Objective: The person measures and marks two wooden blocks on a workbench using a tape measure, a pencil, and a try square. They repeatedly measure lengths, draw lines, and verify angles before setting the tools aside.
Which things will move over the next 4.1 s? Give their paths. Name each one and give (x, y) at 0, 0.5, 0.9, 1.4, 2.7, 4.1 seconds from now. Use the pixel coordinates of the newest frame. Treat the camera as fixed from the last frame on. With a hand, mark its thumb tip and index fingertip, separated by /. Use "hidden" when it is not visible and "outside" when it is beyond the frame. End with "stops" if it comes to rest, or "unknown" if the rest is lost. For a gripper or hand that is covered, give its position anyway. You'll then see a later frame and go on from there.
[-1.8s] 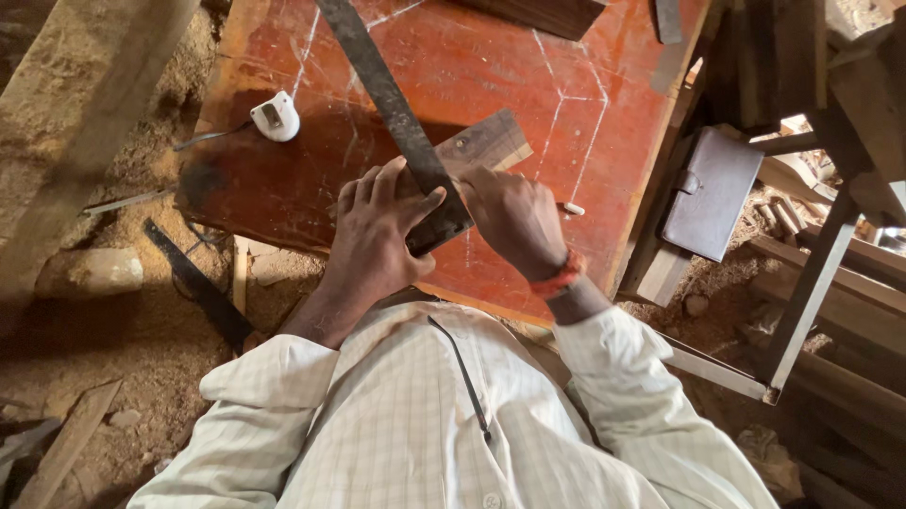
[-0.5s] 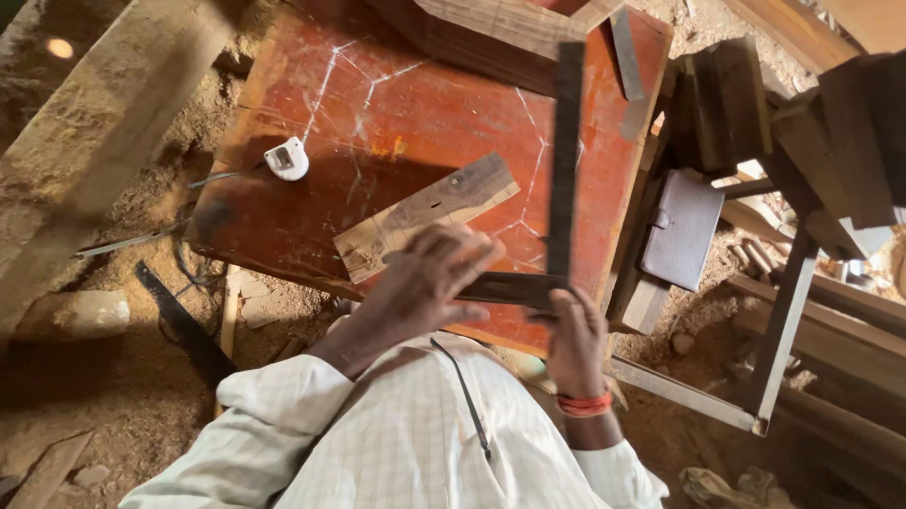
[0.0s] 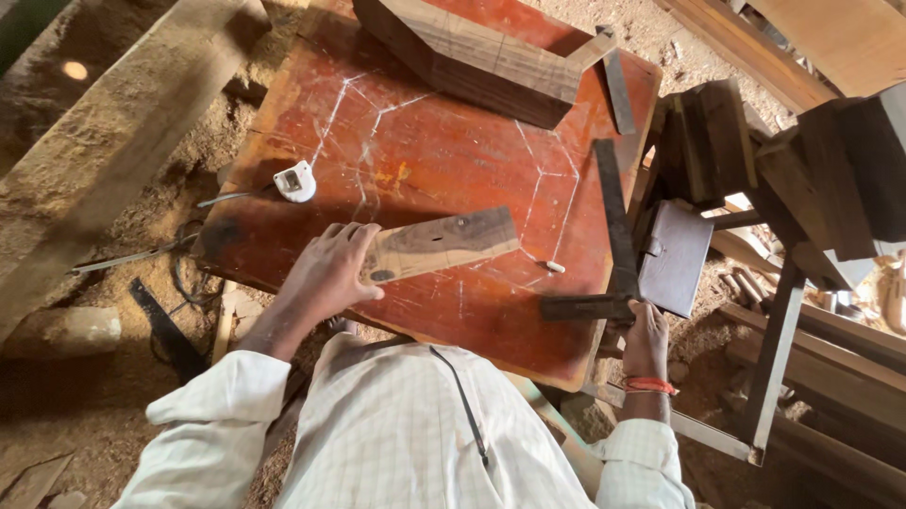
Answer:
metal try square: (619, 240) (594, 214) (590, 200) stops
white tape measure: (294, 182) (294, 182) (294, 182) (301, 185) (331, 209) (327, 212)
short pencil: hidden hidden (661, 285) (616, 307) hidden hidden
left hand: (378, 293)/(371, 228) (372, 288)/(372, 202) (301, 251)/(274, 217) (317, 195)/(302, 169) (358, 212)/(354, 207) (352, 215)/(349, 209)
right hand: (636, 303)/(623, 308) (607, 283)/(613, 275) (647, 285)/(646, 275) (623, 310)/(619, 286) (453, 206)/(462, 201) (450, 204)/(449, 202)

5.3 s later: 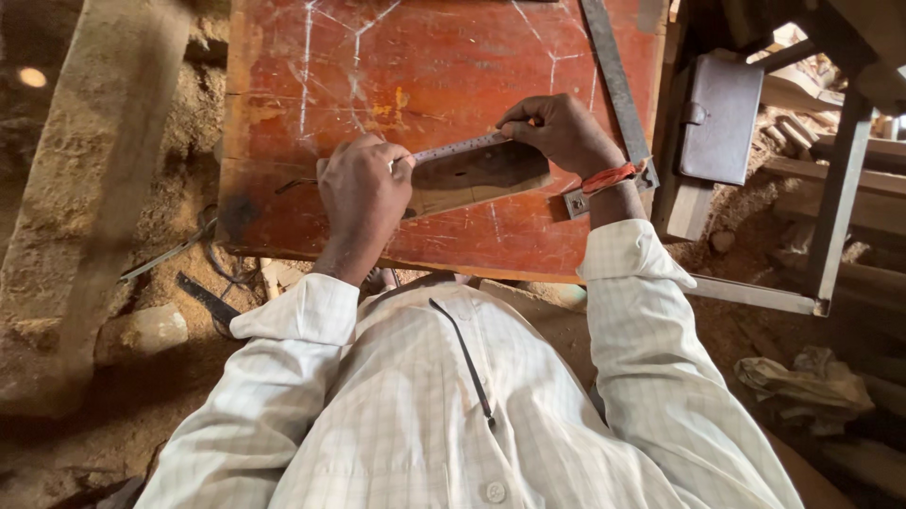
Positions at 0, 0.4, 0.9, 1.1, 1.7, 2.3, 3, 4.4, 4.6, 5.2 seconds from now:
short pencil: hidden hidden (503, 131) (498, 131) (497, 132) hidden hidden (597, 213) (580, 201) (574, 195)
right hand: (507, 129)/(502, 127) (509, 129)/(506, 127) (512, 129)/(507, 128) (512, 128)/(508, 127) (512, 132)/(509, 129) (612, 139)/(602, 136) (562, 241)/(556, 231) (584, 209)/(581, 184) (568, 203)/(565, 189) (569, 204)/(566, 191)

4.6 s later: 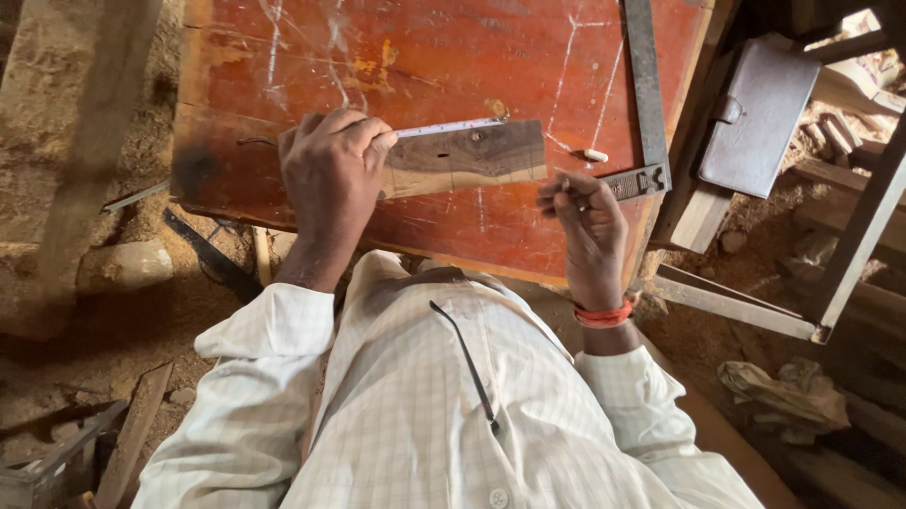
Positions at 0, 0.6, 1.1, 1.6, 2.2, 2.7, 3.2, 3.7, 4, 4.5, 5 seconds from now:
metal try square: (646, 92) (646, 92) (646, 92) (646, 92) (646, 92) (646, 92) (647, 94) (698, 130) (533, 133) (518, 94) (517, 88)
white tape measure: (372, 139) (373, 139) (372, 136) (364, 136) (357, 141) (362, 141) (335, 57) (346, 67) (353, 72) stops
short pencil: (575, 197) (569, 189) (540, 156) (510, 121) (506, 125) hidden hidden hidden hidden hidden hidden
left hand: (392, 135)/(384, 132) (396, 134)/(384, 131) (387, 134)/(381, 130) (385, 135)/(378, 131) (382, 135)/(374, 134) (384, 136)/(374, 131) (362, 56)/(350, 57) (406, 53)/(386, 50) (495, 292)/(507, 206) (452, 220)/(502, 156) (455, 221)/(505, 157)
right hand: (561, 198)/(559, 181) (561, 199)/(560, 184) (528, 138)/(532, 131) (516, 127)/(519, 120) (513, 128)/(517, 123) (590, 119)/(590, 110) (642, 177)/(682, 173) (666, 207)/(670, 209) (532, 239)/(540, 231) (510, 190)/(495, 183) (512, 189)/(499, 184)

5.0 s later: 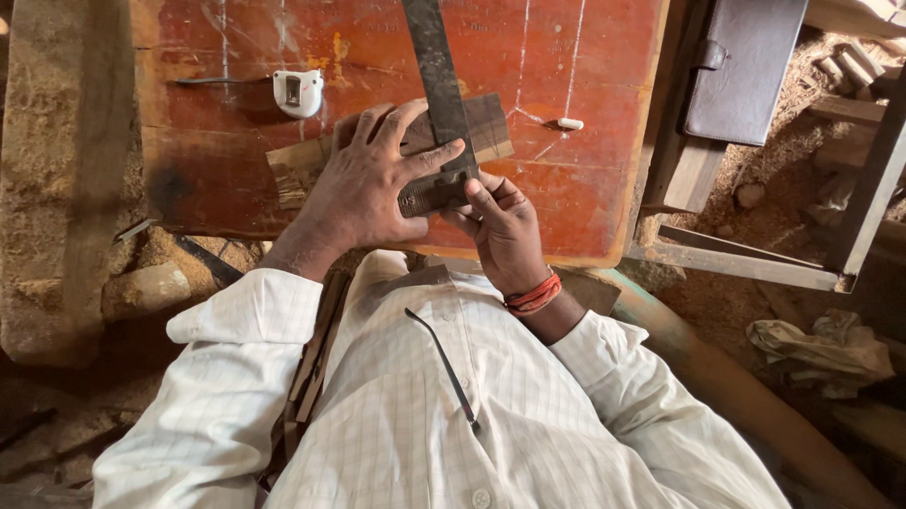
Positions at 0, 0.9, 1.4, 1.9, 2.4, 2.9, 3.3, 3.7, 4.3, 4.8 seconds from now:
two-tone rectangular wooden block: (391, 150) (419, 145) stops
metal try square: (437, 82) (468, 101) (479, 114) (482, 155) (478, 159) (475, 162) (471, 160) (470, 160) (470, 173) (465, 159)
short pencil: hidden hidden hidden (524, 243) (577, 218) (494, 104) (519, 155) (540, 198) (565, 250) (494, 213)
left hand: (421, 224)/(460, 152) (428, 209)/(457, 175) (415, 45)/(417, 6) (428, 74)/(424, 35) (442, 92)/(416, 39) (443, 94)/(418, 45) (441, 96)/(413, 46) (441, 91)/(416, 42) (411, 64)/(388, 92) (412, 66)/(384, 39)
right hand: (477, 184)/(464, 179) (489, 221)/(479, 219) (537, 241)/(536, 209) (501, 269)/(504, 237) (560, 229)/(560, 229) (499, 111)/(507, 99) (483, 118)/(494, 125) (485, 120)/(488, 118) (572, 254)/(562, 245) (456, 243)/(478, 217)

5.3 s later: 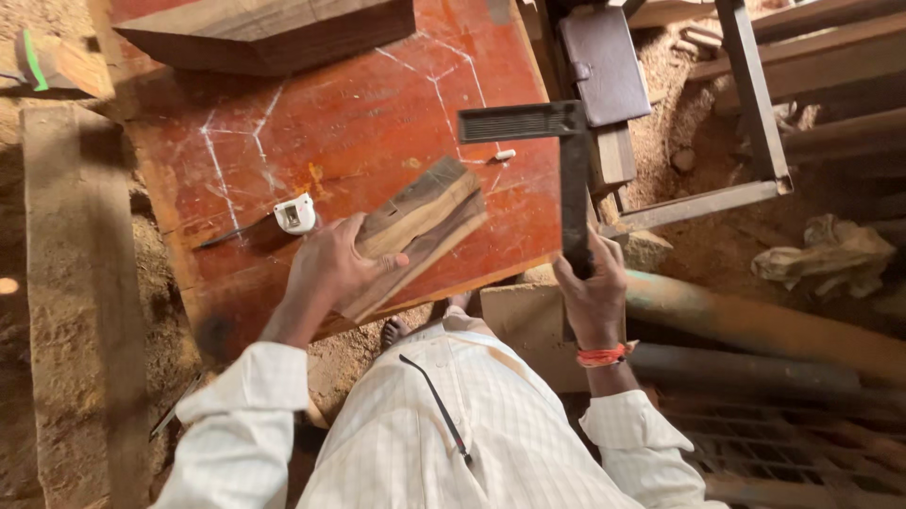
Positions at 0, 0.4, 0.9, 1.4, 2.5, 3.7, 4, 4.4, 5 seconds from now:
two-tone rectangular wooden block: (401, 238) (394, 226) (405, 214) (405, 214) (405, 214) (426, 229) (434, 233) (439, 255) (439, 266)
metal try square: (573, 184) (468, 190) (446, 192) (447, 191) (447, 199) (602, 151) (572, 138) (564, 130) (555, 136)
short pencil: (499, 236) (515, 228) (497, 231) hidden hidden hidden (607, 162) (583, 179) (538, 209)
left hand: (406, 262)/(367, 220) (381, 230)/(366, 204) (410, 173)/(383, 139) (406, 168)/(384, 139) (404, 171)/(378, 145) (407, 290)/(350, 207) (401, 297)/(370, 236) (401, 300)/(387, 268) (368, 300)/(367, 283)
right hand: (558, 257)/(581, 225) (479, 266)/(501, 222) (478, 262)/(485, 227) (479, 176)/(475, 166) (551, 246)/(540, 237) (585, 208)/(621, 181) (563, 193)/(590, 167) (558, 183)/(583, 152) (528, 248)/(522, 219)

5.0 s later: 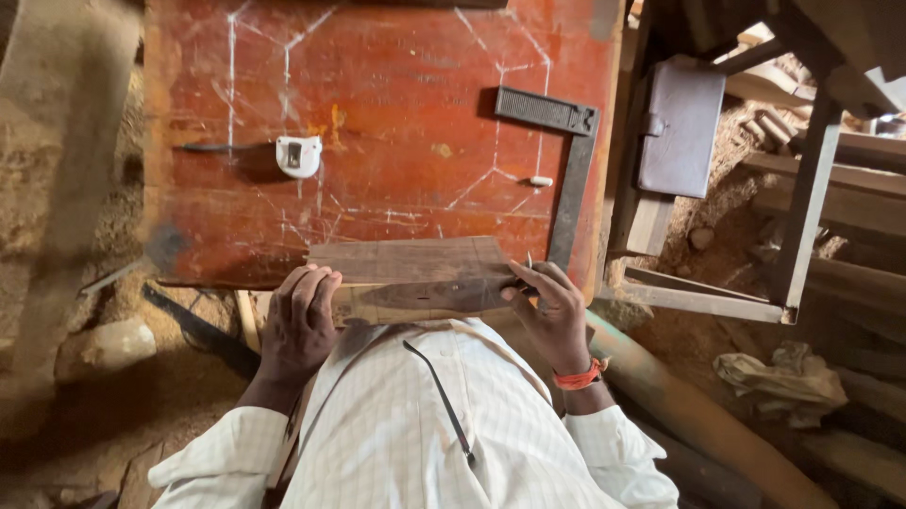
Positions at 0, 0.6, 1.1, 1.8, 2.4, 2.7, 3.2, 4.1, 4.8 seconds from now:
two-tone rectangular wooden block: (413, 279) (401, 265) (391, 259) (404, 226) stops
metal try square: (572, 187) (572, 187) (568, 197) (455, 239) (452, 246) stops
short pencil: (529, 262) (571, 256) (540, 271) (496, 292) (500, 274) (487, 261) (482, 261) hidden (501, 312)
left hand: (329, 288)/(334, 274) (318, 283)/(326, 272) (344, 309)/(336, 282) (413, 192)/(391, 156) (407, 192)/(400, 155) (408, 190)/(399, 157) (411, 192)/(399, 160) (404, 194)/(395, 161) (399, 193)/(392, 160)
right hand: (505, 295)/(511, 265) (544, 274)/(554, 253) (551, 254)/(571, 250) (456, 315)/(481, 288) (505, 288)/(507, 277) (491, 272)/(493, 261) (485, 271)/(488, 261) (466, 203)/(472, 204) (490, 329)/(488, 306)

